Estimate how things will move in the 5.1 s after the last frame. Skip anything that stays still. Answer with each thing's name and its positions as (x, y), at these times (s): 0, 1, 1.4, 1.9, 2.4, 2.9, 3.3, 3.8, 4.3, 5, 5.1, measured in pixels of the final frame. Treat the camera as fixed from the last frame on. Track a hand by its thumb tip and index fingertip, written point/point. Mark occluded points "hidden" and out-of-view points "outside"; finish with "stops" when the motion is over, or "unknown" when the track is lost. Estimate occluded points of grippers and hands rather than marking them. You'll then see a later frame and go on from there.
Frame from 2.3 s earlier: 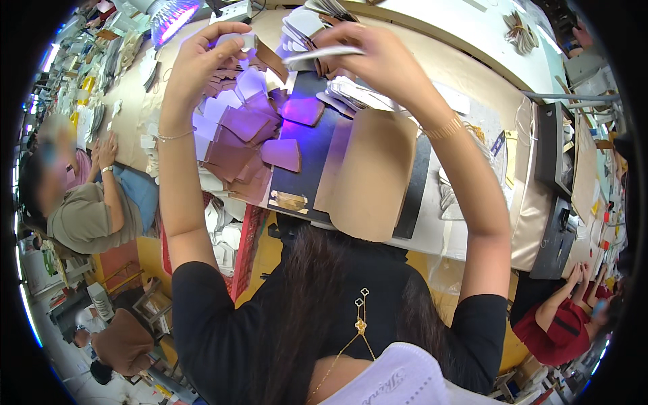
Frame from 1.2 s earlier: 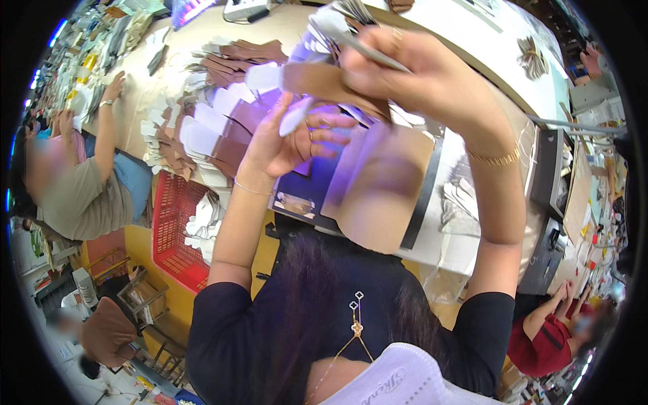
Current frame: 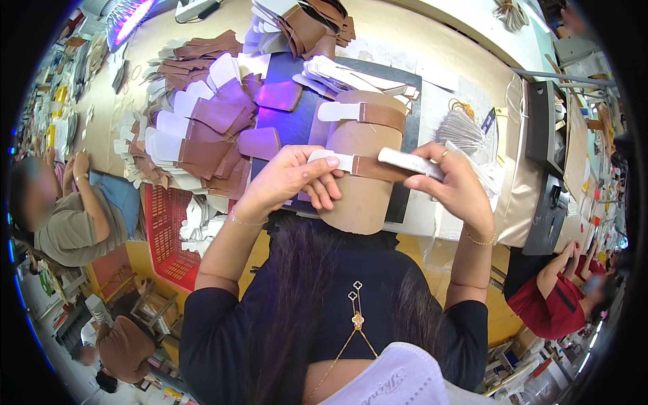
brown leather strap with white tab: (373, 168) (366, 180) (366, 181) (366, 182) (367, 183) (355, 178) (356, 173) (355, 171) (352, 168) (375, 205) (409, 212)
white reinforcement strip: (415, 164) (365, 171) (363, 170) (366, 172) (367, 173) (359, 173) (355, 176) (354, 173) (352, 168) (374, 201) (394, 217)
left hand: (331, 151)/(336, 175) (325, 140)/(339, 164) (334, 151)/(340, 168) (330, 158)/(333, 170) (329, 159)/(329, 172) (309, 161)/(310, 171) (312, 163)/(312, 172) (312, 162)/(314, 171) (317, 161)/(318, 168) (336, 186)/(331, 188) (357, 194)/(354, 190)
right hand: (415, 171)/(416, 164) (373, 167)/(384, 171) (371, 166)/(382, 170) (380, 174)/(384, 171) (379, 174)/(396, 164) (398, 174)/(407, 161) (396, 171)/(398, 165) (408, 169)/(400, 169) (357, 230)/(365, 170) (430, 179)/(443, 159) (451, 169)/(462, 156)

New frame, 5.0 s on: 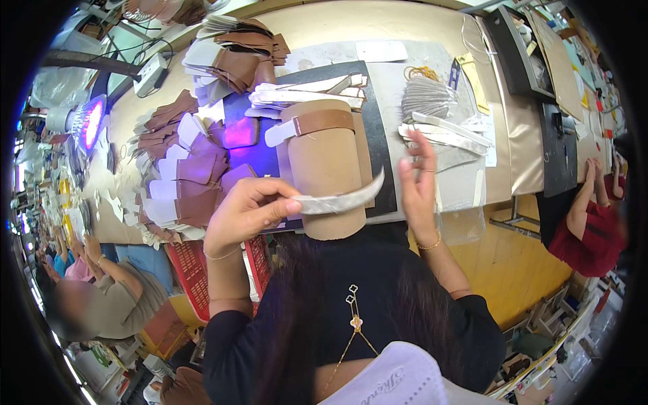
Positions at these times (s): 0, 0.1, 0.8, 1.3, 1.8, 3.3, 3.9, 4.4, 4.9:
brown leather strap with white tab: (344, 207) (369, 205) hidden hidden hidden hidden hidden hidden hidden
brown leather strap with white tab: (318, 122) (318, 122) (318, 122) (395, 188) (336, 174) (334, 180) (326, 188) (325, 189) (338, 177)
white reinforcement strip: (342, 204) (354, 215) hidden hidden hidden hidden hidden hidden hidden
white reinforcement strip: hidden hidden hidden (488, 98) (344, 184) (333, 185) (327, 191) (324, 191) (342, 178)
left hand: (298, 203)/(299, 204) (307, 206)/(309, 202) (257, 118)/(253, 128) (326, 194)/(332, 189) (284, 163)/(303, 187) (293, 185)/(295, 191) (289, 188)/(291, 193) (285, 189)/(289, 193) (277, 189)/(284, 189)
right hand: (403, 159)/(412, 133) (423, 140)/(431, 122) (455, 131)/(458, 125) (484, 117)/(491, 104) (358, 176)/(363, 179) (352, 183)/(369, 180) (358, 181)/(363, 186) (361, 183)/(362, 188) (299, 251)/(273, 197)

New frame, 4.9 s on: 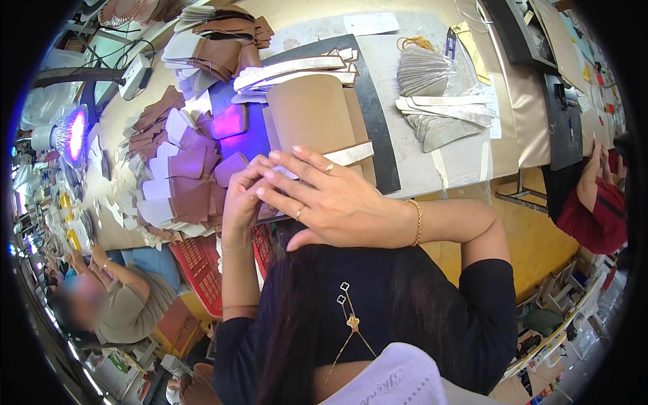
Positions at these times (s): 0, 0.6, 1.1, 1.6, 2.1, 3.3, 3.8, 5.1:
brown leather strap with white tab: (334, 157) (321, 169) (339, 78) hidden hidden hidden hidden hidden
white reinforcement strip: (338, 158) (321, 170) (338, 73) hidden hidden hidden hidden hidden
brown leather strap with white tab: hidden hidden hidden hidden hidden hidden (150, 112) (316, 174)
white reinforcement strip: hidden hidden hidden hidden (461, 82) (454, 96) (441, 102) (314, 164)
left hand: (271, 176)/(278, 175) (279, 175)/(283, 179) (257, 90)/(258, 102) (185, 104)/(180, 116) (136, 115)/(132, 115) (143, 113)/(137, 112) (146, 124)/(142, 123) (262, 154)/(300, 171)
right hand: (298, 240)/(264, 185) (365, 196)/(367, 141) (450, 107)/(447, 95) (455, 110)/(456, 105) (472, 109)/(470, 103) (466, 122)/(462, 112) (446, 108)/(438, 92) (318, 155)/(335, 153)

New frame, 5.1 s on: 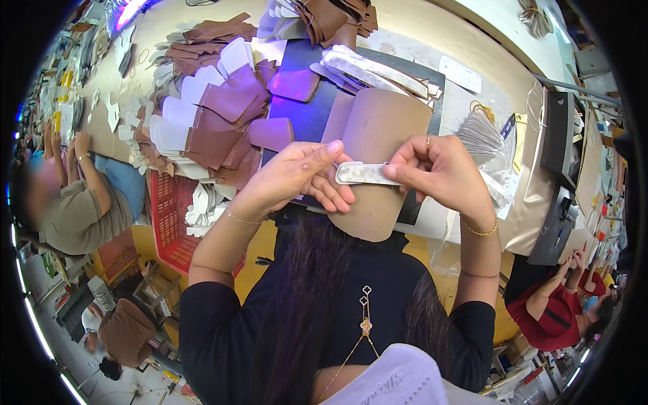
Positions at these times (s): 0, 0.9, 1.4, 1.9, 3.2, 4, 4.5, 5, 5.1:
brown leather strap with white tab: (371, 183) (379, 164) (382, 164) (381, 164) (372, 164) (375, 163) (392, 76) hidden hidden
white reinforcement strip: (377, 174) (383, 174) (386, 173) (388, 174) (371, 162) (373, 165) (394, 72) hidden hidden
left hand: (333, 138)/(351, 170) (347, 168)/(347, 179) (345, 166)/(346, 178) (329, 166)/(327, 173) (328, 164)/(327, 169) (339, 157)/(333, 164) (343, 51)/(335, 64) (151, 67)/(154, 69) (136, 100)/(134, 101)
right hand: (388, 169)/(399, 174) (394, 170)/(405, 170) (394, 168)/(405, 169) (423, 178)/(433, 165) (449, 189)/(456, 161) (419, 180)/(418, 150) (477, 182)/(482, 172) (483, 182)/(485, 178) (488, 182)/(489, 178)

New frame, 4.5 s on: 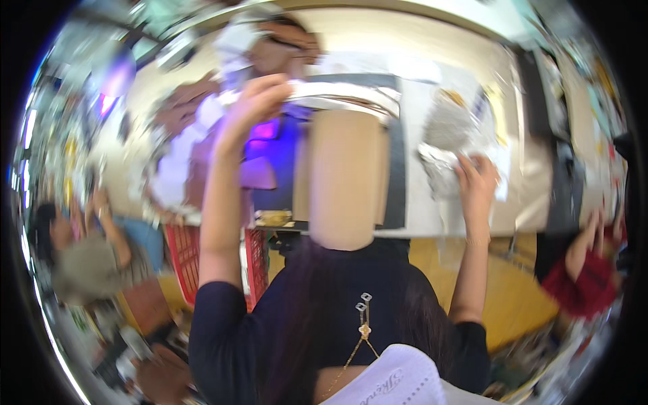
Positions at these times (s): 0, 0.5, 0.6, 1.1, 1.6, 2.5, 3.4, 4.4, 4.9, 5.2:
white reinforcement strip: hidden (455, 158) (459, 157) (472, 155) (472, 147) (456, 117) (456, 119) (455, 128) stops
left hand: (289, 88)/(286, 101) (144, 135)/(147, 136) (138, 163)/(137, 164) (158, 178)/(150, 174) (138, 200)/(135, 199) (150, 197)/(147, 200) (141, 197)/(127, 203) (136, 195)/(140, 193) (136, 196)/(136, 192) (132, 194)/(131, 190)
right hand: (461, 169)/(464, 157) (469, 167)/(469, 163) (472, 165)/(472, 161) (482, 163)/(482, 163) (481, 157)/(480, 157) (463, 126)/(465, 123) (467, 134)/(466, 132) (463, 137)/(464, 137) stops

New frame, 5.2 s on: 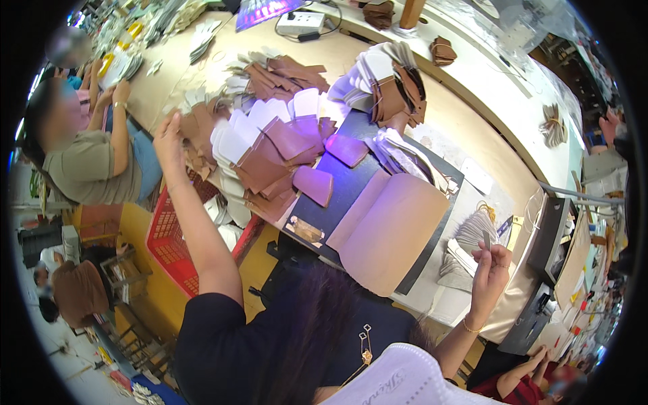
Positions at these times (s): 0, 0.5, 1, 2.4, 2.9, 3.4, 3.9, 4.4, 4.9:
brown leather strap with white tab: (186, 142) (235, 148) (434, 240) (392, 248) (391, 248) (398, 240) (396, 243) (385, 244) (382, 245)
white reinforcement strip: (487, 243) (497, 237) (448, 257) (396, 241) (394, 241) (399, 247) (398, 250) (391, 251) (379, 248)
left hand: (177, 116)/(176, 112) (210, 147)/(219, 94) (430, 195)/(459, 215) (376, 197)/(381, 229) (383, 223)/(381, 234) (380, 224)/(378, 235) (370, 220)/(367, 229) (354, 220)/(351, 227) (357, 220)/(354, 227)
right hand: (488, 251)/(487, 249) (473, 240)/(482, 241) (434, 263)/(429, 249) (404, 242)/(410, 248) (404, 242)/(407, 247) (409, 250)/(412, 250) (413, 257)/(427, 255) (422, 256)/(432, 251) (408, 249)/(412, 251)

